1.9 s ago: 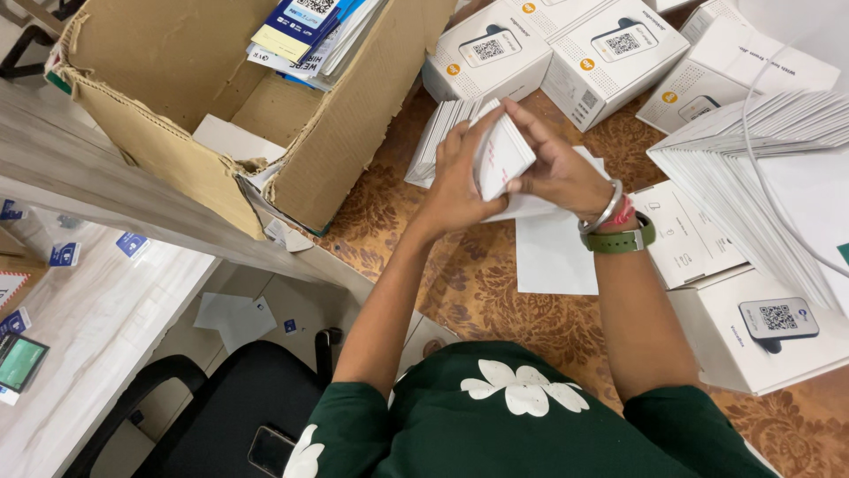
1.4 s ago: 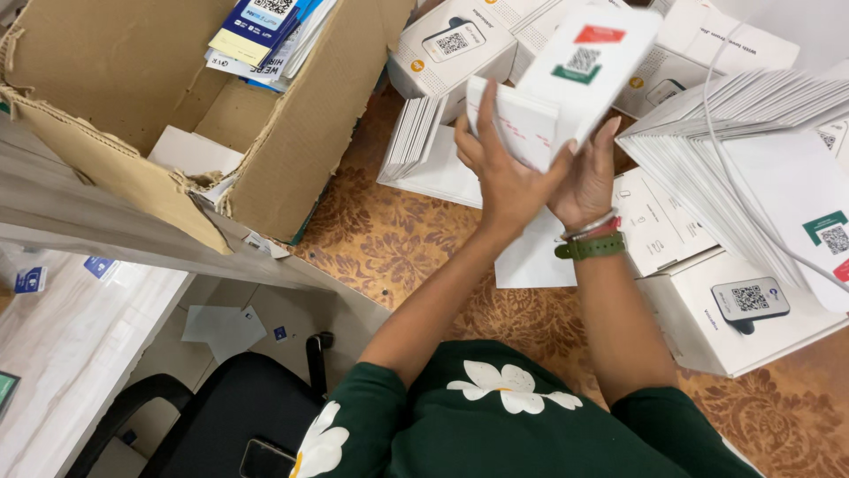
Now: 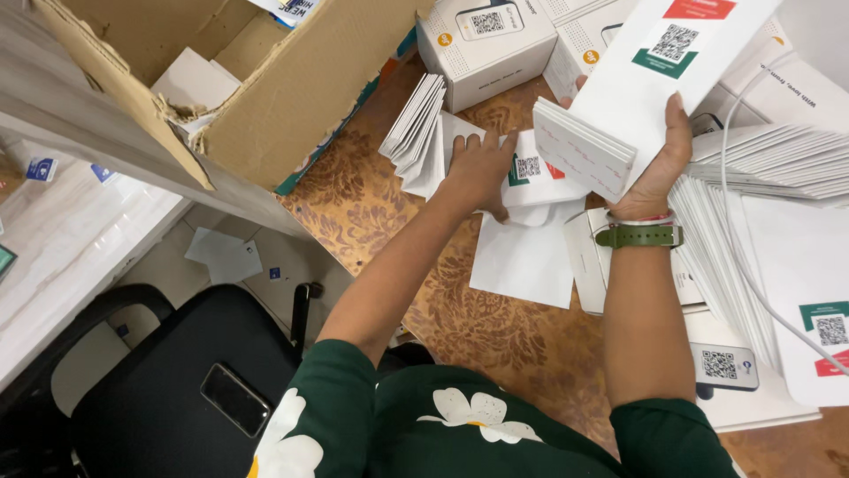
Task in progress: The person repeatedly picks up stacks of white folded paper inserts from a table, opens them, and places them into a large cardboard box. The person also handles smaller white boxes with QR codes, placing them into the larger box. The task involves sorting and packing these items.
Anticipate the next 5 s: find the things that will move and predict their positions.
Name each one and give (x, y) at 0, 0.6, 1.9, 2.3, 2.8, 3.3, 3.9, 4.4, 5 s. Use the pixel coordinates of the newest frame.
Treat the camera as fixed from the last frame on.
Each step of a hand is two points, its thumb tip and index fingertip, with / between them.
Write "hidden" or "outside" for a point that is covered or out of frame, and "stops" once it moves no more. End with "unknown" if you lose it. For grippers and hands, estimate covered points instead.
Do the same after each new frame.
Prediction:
stack of white folded QR inserts: (637, 93) (586, 121) (556, 140) (553, 134) (615, 116) (638, 116) (572, 102) (590, 130) (389, 147)
white folded QR insert: (531, 173) (449, 101) hidden hidden hidden hidden hidden hidden hidden
white folded QR insert: hidden hidden hidden (478, 201) (480, 195) (467, 65) (572, 82) hidden hidden
left hand: (499, 227)/(512, 130) (503, 112)/(434, 82) (502, 130)/(494, 124) (440, 179)/(485, 140) (435, 234)/(466, 146) (507, 140)/(422, 84) (626, 156)/(556, 116) (549, 241)/(466, 152) (363, 193)/(333, 149)
right hand: (679, 103)/(620, 66) (633, 107)/(564, 86) (585, 113)/(537, 119) (601, 109)/(527, 111) (688, 99)/(607, 75) (697, 101)/(598, 70) (639, 103)/(575, 79) (661, 120)/(608, 83) (435, 164)/(442, 99)

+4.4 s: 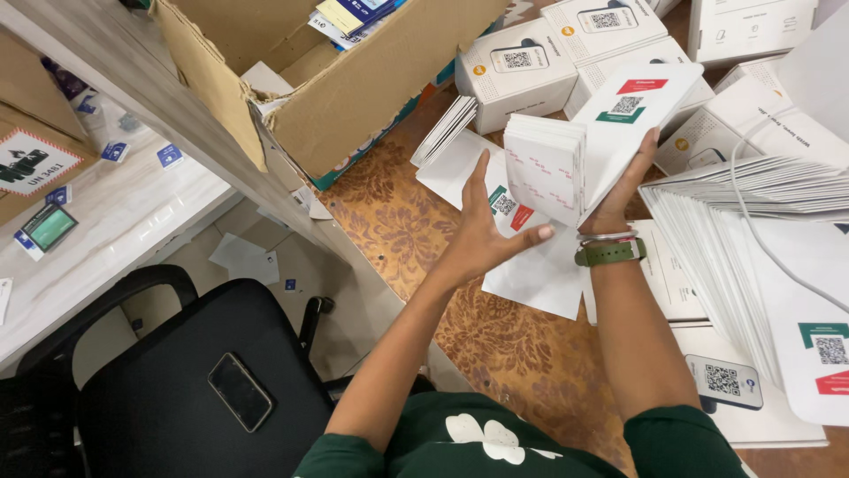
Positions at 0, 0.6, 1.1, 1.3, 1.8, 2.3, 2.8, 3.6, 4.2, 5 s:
stack of white folded QR inserts: (594, 139) (414, 136) (457, 104) (465, 103) (406, 38) outside (331, 14) (331, 97) (303, 59) (303, 59)
left hand: (551, 230)/(482, 150) (387, 172)/(363, 141) (409, 170)/(359, 93) (431, 168)/(392, 98) (380, 119)/(323, 61) outside (278, 50)/outside (269, 68)/(321, 62) (342, 7)/outside (455, 148)/(462, 112)
right hand: (658, 135)/(613, 105) (454, 149)/(465, 102) (448, 129)/(440, 103) (458, 126)/(441, 99) (427, 56)/(431, 38) outside (386, 24)/outside (390, 75)/(406, 79) outside (436, 197)/(472, 142)

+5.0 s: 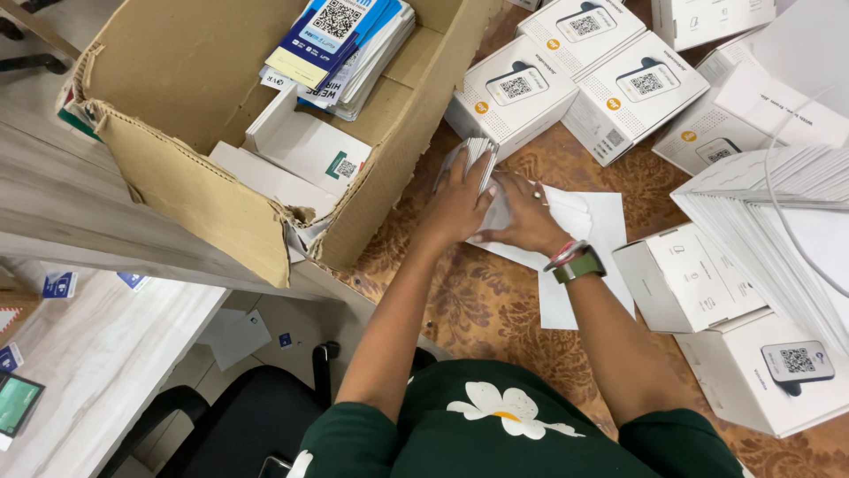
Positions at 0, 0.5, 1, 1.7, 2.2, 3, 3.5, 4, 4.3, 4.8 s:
stack of white folded QR inserts: (494, 199) (504, 192) (521, 205) (470, 286) (469, 277) (494, 222) (471, 262) (477, 264) (495, 259) (503, 231)
left hand: (491, 189)/(486, 149) (486, 195)/(471, 163) (545, 269)/(518, 178) (459, 297)/(439, 215) (460, 292)/(436, 210) (524, 271)/(496, 187) (465, 287)/(436, 212) (474, 292)/(444, 210) (497, 291)/(469, 203) (518, 278)/(490, 195)
right hand: (477, 240)/(495, 173) (490, 251)/(511, 177) (513, 287)/(496, 227) (461, 255)/(485, 174) (481, 241)/(502, 165) (487, 297)/(481, 215) (463, 229)/(479, 154) (485, 231)/(491, 163) (511, 240)/(506, 189) (506, 295)/(486, 231)

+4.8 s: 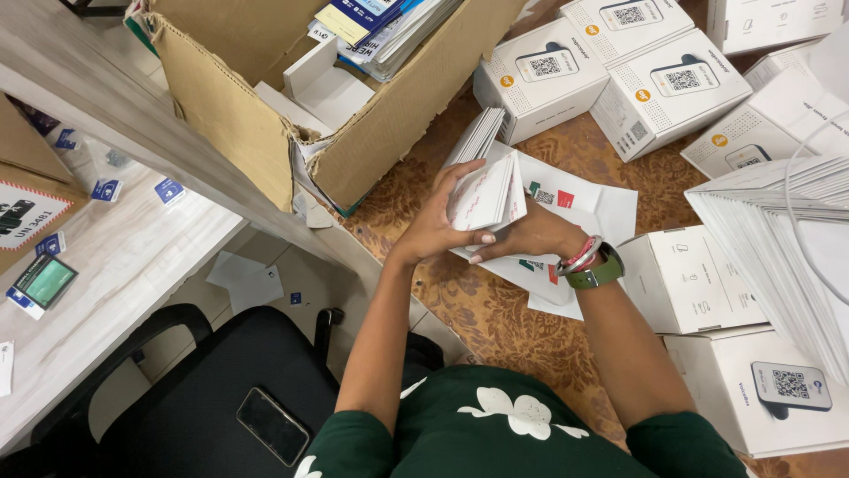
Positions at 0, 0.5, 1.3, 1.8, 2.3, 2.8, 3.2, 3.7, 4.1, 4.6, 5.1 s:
stack of white folded QR inserts: (491, 206) (488, 215) (464, 238) (471, 217) (475, 245) (473, 241) (480, 245) (479, 222) (486, 193) outside outside
left hand: (490, 245)/(480, 164) (489, 250)/(496, 168) (451, 252)/(440, 177) (471, 251)/(459, 171) (467, 252)/(451, 180) (460, 248)/(446, 181) (462, 247)/(446, 181) (489, 269)/(478, 179) (500, 257)/(504, 156) (375, 88)/outside (296, 67)/(299, 62)
right hand: (479, 263)/(475, 204) (475, 256)/(468, 204) (460, 194)/(490, 132) (471, 243)/(483, 176) (466, 236)/(462, 189) (454, 182)/(486, 121) (489, 225)/(495, 149) (461, 260)/(458, 216) (452, 272)/(451, 198) (363, 86)/outside (307, 25)/outside

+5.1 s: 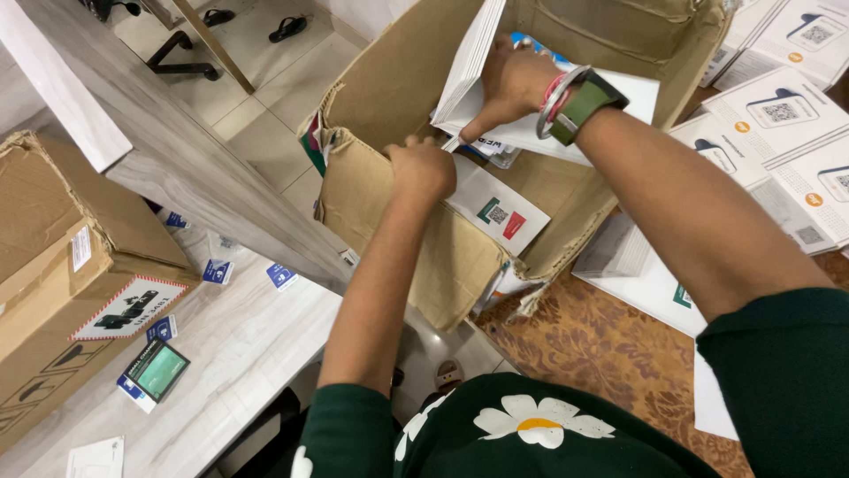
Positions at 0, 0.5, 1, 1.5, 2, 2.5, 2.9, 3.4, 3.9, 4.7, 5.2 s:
stack of white folded QR inserts: (524, 100) (517, 175) (490, 217) (480, 182) (478, 206) (490, 191) stops
thin stack of white folded QR inserts: hidden hidden hidden hidden hidden (659, 285) (659, 285) (654, 274) (654, 274) (701, 283) (686, 329)
left hand: (439, 170)/(435, 162) (432, 164)/(424, 159) (433, 154)/(437, 145) (462, 155)/(442, 146) (450, 171)/(437, 158) (437, 132)/(437, 114) (776, 243)/(798, 215) (645, 255)/(655, 230) (635, 247)/(647, 230) (728, 331)/(728, 247) (618, 274)/(627, 255)
right hand: (471, 139)/(487, 62) (465, 184)/(474, 163) (442, 217)/(479, 162) (438, 202)/(466, 156) (456, 195)/(464, 178) (647, 86)/(659, 92) (690, 224)/(688, 230) (610, 295)/(639, 238) (619, 302)/(648, 245) (686, 349)/(699, 283) (705, 290)/(722, 268)

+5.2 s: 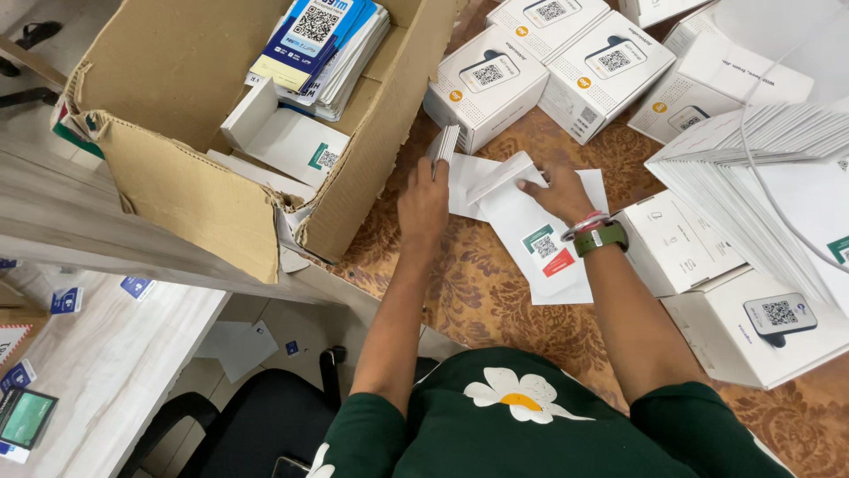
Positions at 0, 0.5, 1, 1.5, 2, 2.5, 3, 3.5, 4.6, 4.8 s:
thin stack of white folded QR inserts: (528, 226) (561, 174) (594, 177) (572, 192) (549, 181) (552, 180) (574, 193) (555, 178) (559, 172) (572, 175)
white folded QR insert: (462, 179) (511, 232) (587, 199) (581, 192) (557, 181) (559, 180) hidden hidden hidden hidden
white folded QR insert: hidden hidden (475, 175) (475, 175) (505, 187) (524, 231) (577, 197) (569, 178) (573, 172) (586, 175)
white folded QR insert: hidden hidden hidden hidden hidden hidden (474, 178) (505, 181) (531, 219) (568, 213)
left hand: (436, 186)/(438, 167) (464, 168)/(472, 155) (538, 125)/(538, 113) (557, 116)/(546, 100) (447, 160)/(450, 147) (497, 153)/(500, 144) (553, 120)/(556, 109) (453, 152)/(441, 127) (476, 143)/(485, 135) (514, 124)/(519, 112)
right hand: (517, 183)/(534, 162) (593, 142)/(583, 125) (605, 126)/(583, 126) (582, 154)/(569, 132) (574, 151)/(568, 135) (580, 141)/(583, 123) (593, 119)/(560, 133) (572, 145)/(556, 138) (587, 134)/(580, 118) (587, 130)/(578, 118)

